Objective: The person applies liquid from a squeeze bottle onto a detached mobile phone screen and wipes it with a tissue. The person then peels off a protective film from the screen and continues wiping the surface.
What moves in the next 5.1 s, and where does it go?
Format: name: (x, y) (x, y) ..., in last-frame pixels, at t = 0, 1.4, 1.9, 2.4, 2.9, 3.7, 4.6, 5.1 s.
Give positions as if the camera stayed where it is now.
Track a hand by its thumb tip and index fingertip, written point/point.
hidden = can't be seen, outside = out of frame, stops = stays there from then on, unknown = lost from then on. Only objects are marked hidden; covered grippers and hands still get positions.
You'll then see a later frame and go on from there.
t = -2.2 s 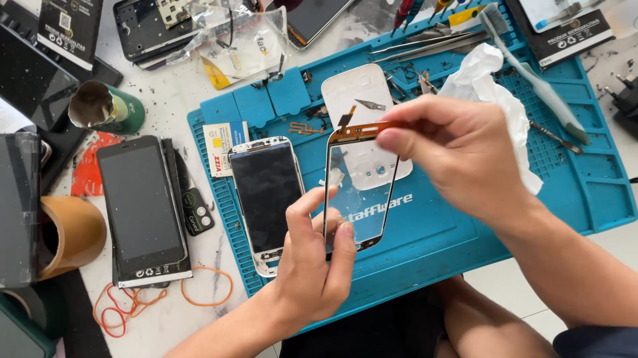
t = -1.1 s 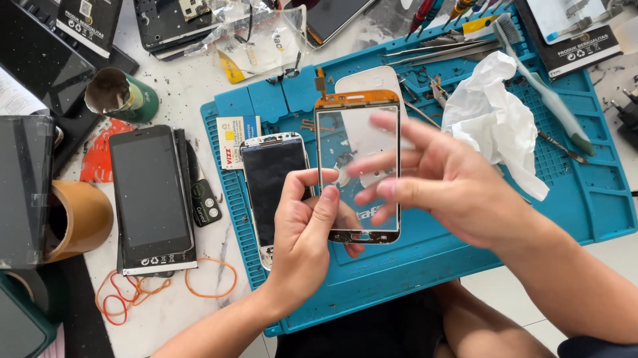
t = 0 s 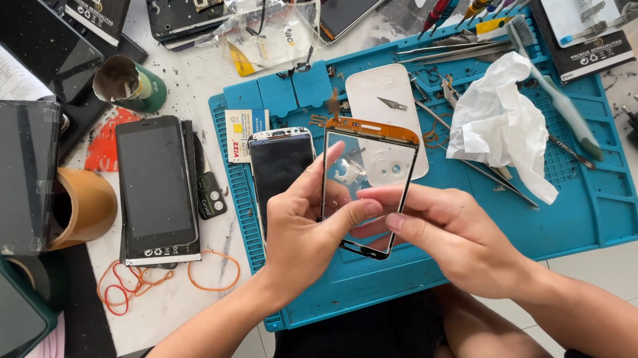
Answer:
clear phone screen glass with orange strip: (367, 187) (384, 187) (380, 185) (376, 182) (375, 175) (377, 180) (366, 178) (367, 182)
left hand: (374, 205)/(341, 142) (369, 207)/(375, 189) (363, 206)/(367, 188) (359, 202)/(362, 187) (356, 197)/(358, 177) (363, 203)/(366, 185) stops
right hand: (390, 218)/(358, 198) (374, 185)/(392, 188) (374, 194)/(390, 194) (379, 200)/(384, 189) (384, 192)/(369, 179) (380, 191)/(376, 178) (366, 175)/(402, 191) (364, 186)/(373, 150)

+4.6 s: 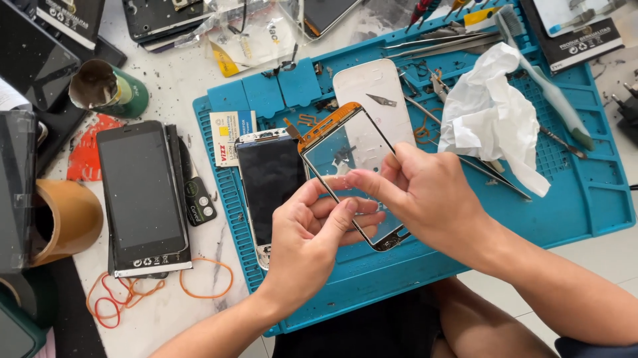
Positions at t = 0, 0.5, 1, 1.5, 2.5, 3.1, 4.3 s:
clear phone screen glass with orange strip: (357, 177) (357, 181) (370, 185) (373, 186) (342, 160) (349, 163) (334, 152)
left hand: (352, 204)/(355, 189) (350, 202)/(352, 185) (353, 204)/(354, 192) (358, 206)/(359, 192) (331, 190)/(331, 176) (340, 195)/(341, 180) (326, 183)/(325, 169)
right hand: (356, 174)/(394, 188) (355, 185)/(362, 147) (402, 147)/(386, 125) (395, 155)/(381, 163) (460, 115)/(440, 118) (352, 179)/(361, 141) (380, 220)/(358, 117)

